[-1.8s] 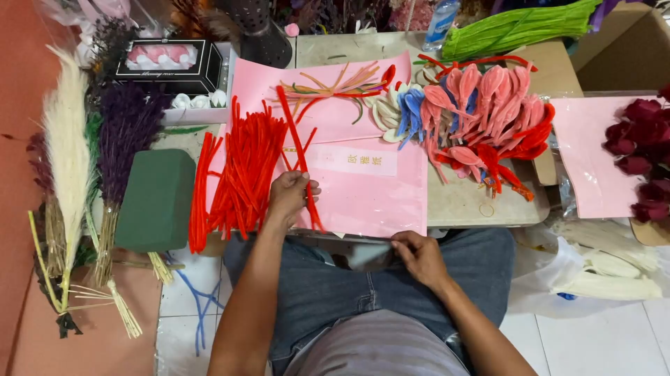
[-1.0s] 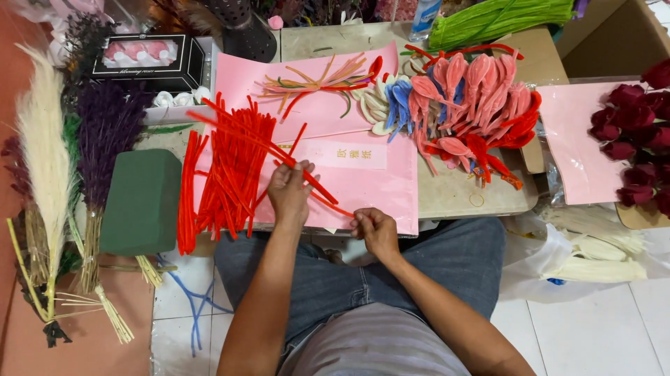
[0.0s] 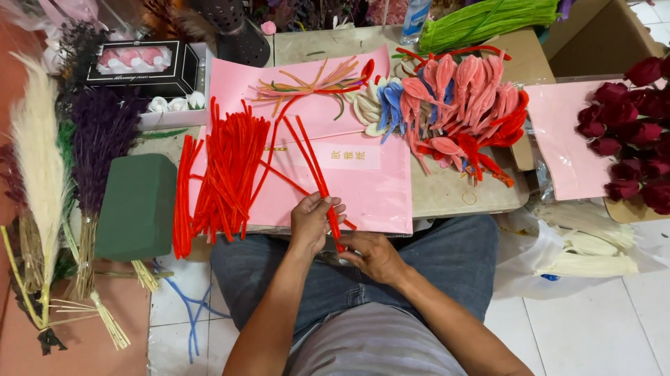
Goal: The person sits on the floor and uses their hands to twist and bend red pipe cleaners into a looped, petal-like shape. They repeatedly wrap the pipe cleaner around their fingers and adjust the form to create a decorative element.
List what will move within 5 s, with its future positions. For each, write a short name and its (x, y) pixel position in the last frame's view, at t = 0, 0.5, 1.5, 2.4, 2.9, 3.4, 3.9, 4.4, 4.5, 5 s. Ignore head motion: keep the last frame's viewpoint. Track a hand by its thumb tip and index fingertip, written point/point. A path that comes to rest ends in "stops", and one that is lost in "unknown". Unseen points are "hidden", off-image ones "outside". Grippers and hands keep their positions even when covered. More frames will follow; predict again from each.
pair of red pipe cleaners: (319, 186) (366, 215) (359, 221) (362, 224) (358, 232) (371, 225) (361, 234) (363, 222) (362, 224) (356, 216)
left hand: (326, 199)/(324, 195) (352, 239)/(355, 230) (361, 222)/(353, 227) (361, 223)/(363, 222) (358, 223)/(361, 218) (355, 225)/(358, 221) (360, 228)/(361, 225) (362, 228)/(361, 226) (358, 222)/(359, 221) (363, 225)/(360, 229)
right hand: (338, 255)/(337, 245) (368, 204)/(367, 209) (366, 230)/(364, 222) (373, 202)/(374, 208) (371, 212)/(367, 210) (372, 211)/(375, 211) (365, 211)/(368, 212) (356, 209)/(356, 210) (357, 207)/(349, 207) (361, 229)/(354, 211)

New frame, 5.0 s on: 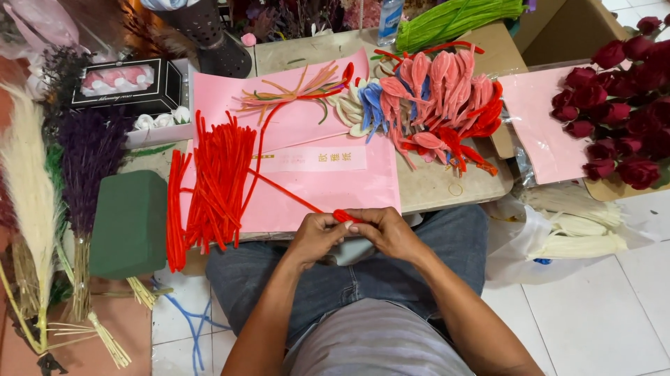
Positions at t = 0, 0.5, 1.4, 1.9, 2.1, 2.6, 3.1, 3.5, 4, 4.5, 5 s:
pair of red pipe cleaners: (345, 217) (352, 219) (349, 214) (349, 223) (347, 223) (354, 223) (372, 246) (364, 251) (362, 224) (359, 226) (352, 224)
left hand: (353, 225)/(351, 229) (341, 214)/(346, 216) (342, 216)/(344, 216) (342, 220)/(347, 222) (338, 226)/(343, 226) (349, 220)/(357, 216) (350, 221)/(355, 222) (338, 212)/(351, 212) (357, 227)/(355, 226) (354, 229)/(351, 224) (341, 212)/(340, 207)
right hand: (351, 229)/(343, 213) (364, 221)/(351, 218) (349, 219)/(345, 214) (351, 222)/(351, 226) (354, 229)/(360, 236) (349, 226)/(349, 244) (349, 232)/(345, 244) (353, 230)/(337, 231) (353, 208)/(355, 205) (361, 211)/(356, 208) (351, 233)/(350, 218)

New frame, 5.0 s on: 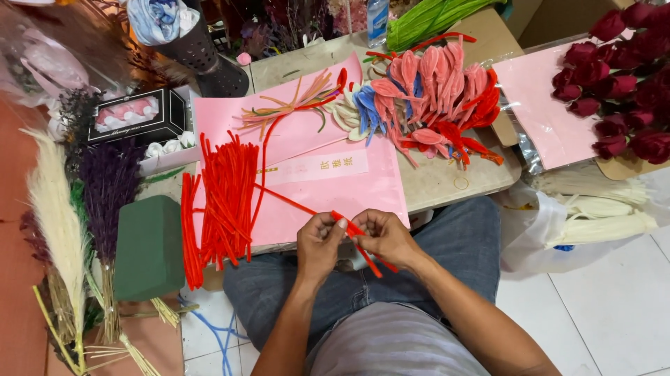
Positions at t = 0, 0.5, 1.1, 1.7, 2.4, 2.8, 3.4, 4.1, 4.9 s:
pair of red pipe cleaners: (356, 234) (356, 234) (352, 237) (345, 237) (364, 220) (355, 242) (362, 229) (365, 232) (355, 231)
left hand: (343, 224)/(342, 219) (341, 222)/(335, 217) (348, 234)/(332, 204) (339, 219)/(331, 207) (344, 242)/(350, 236) (340, 245)/(343, 246) (337, 242)/(343, 246) (357, 240)/(364, 236) (338, 229)/(342, 235)
right hand: (356, 243)/(354, 228) (354, 242)/(349, 226) (358, 242)/(351, 216) (348, 236)/(344, 230) (353, 222)/(358, 224) (360, 243)/(354, 237) (368, 234)/(371, 243) (362, 214)/(358, 219) (354, 240)/(357, 244)

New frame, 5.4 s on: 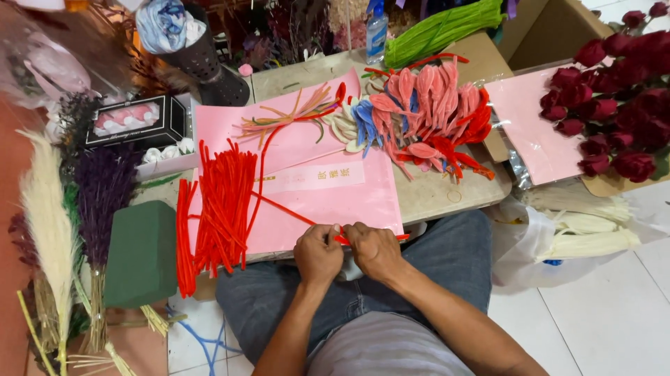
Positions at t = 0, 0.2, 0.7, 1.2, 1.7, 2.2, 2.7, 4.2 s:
pair of red pipe cleaners: (345, 239) (354, 237) (317, 242) (356, 234) (358, 240) (354, 237) (348, 244) (351, 239)
left hand: (336, 229)/(336, 234) (344, 230)/(349, 230) (306, 219)/(316, 217) (360, 248)/(359, 247) (352, 250)/(358, 249) (356, 247)/(360, 239) (342, 251)/(345, 250) (349, 244)/(351, 237)
right hand: (353, 238)/(348, 232) (355, 243)/(348, 247) (364, 217)/(352, 221) (360, 228)/(354, 224) (369, 224)/(354, 224) (366, 221)/(355, 229) (354, 250)/(357, 241) (363, 237)/(362, 242)

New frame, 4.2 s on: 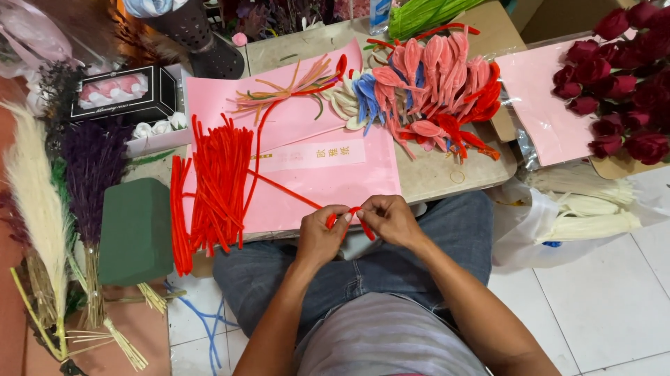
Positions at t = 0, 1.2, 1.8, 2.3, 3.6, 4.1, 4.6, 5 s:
pair of red pipe cleaners: (351, 215) (349, 230) (354, 222) (347, 219) (333, 227) (327, 229) (303, 205) (314, 220)
left hand: (348, 220)/(351, 213) (348, 239)/(350, 241) (364, 235)/(364, 236) (345, 240)/(346, 244) (351, 219)/(353, 213) (342, 216)/(347, 219) (302, 190)/(304, 189) (314, 208)/(308, 210)
right hand: (363, 213)/(361, 218) (363, 234)/(363, 234) (358, 208)/(355, 212) (356, 218)/(353, 228) (356, 222)/(357, 235) (348, 225)/(345, 238) (353, 244)/(348, 224) (367, 244)/(362, 232)

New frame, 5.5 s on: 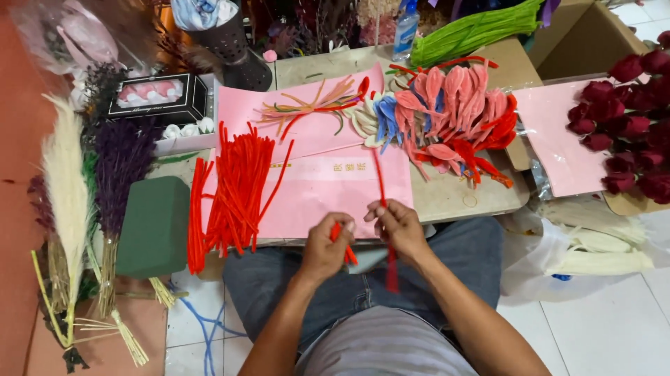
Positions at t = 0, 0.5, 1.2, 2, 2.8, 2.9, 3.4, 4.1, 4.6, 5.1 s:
pair of red pipe cleaners: (340, 238) (344, 226) (348, 222) (349, 236) (357, 233) (350, 225) (355, 219) (353, 233) (355, 237) (372, 246)
single red pipe cleaner: (384, 214) (387, 226) (390, 225) (369, 218) (382, 221) (380, 221) (384, 243) (339, 204) (330, 210) (387, 231)
left hand: (350, 226)/(353, 222) (360, 230)/(354, 218) (355, 224)/(356, 218) (354, 226)/(355, 225) (362, 232)/(361, 232) (349, 221)/(352, 221) (358, 224)/(359, 221) (360, 233)/(367, 230) (359, 234)/(364, 239) (335, 210)/(353, 205)
right hand: (379, 208)/(371, 207) (360, 232)/(361, 231) (368, 232)/(371, 230) (363, 233)/(363, 231) (364, 221)/(364, 226) (368, 218)/(365, 221) (367, 223)/(365, 223) (373, 229)/(368, 234) (368, 227)/(365, 228) (385, 222)/(383, 229)

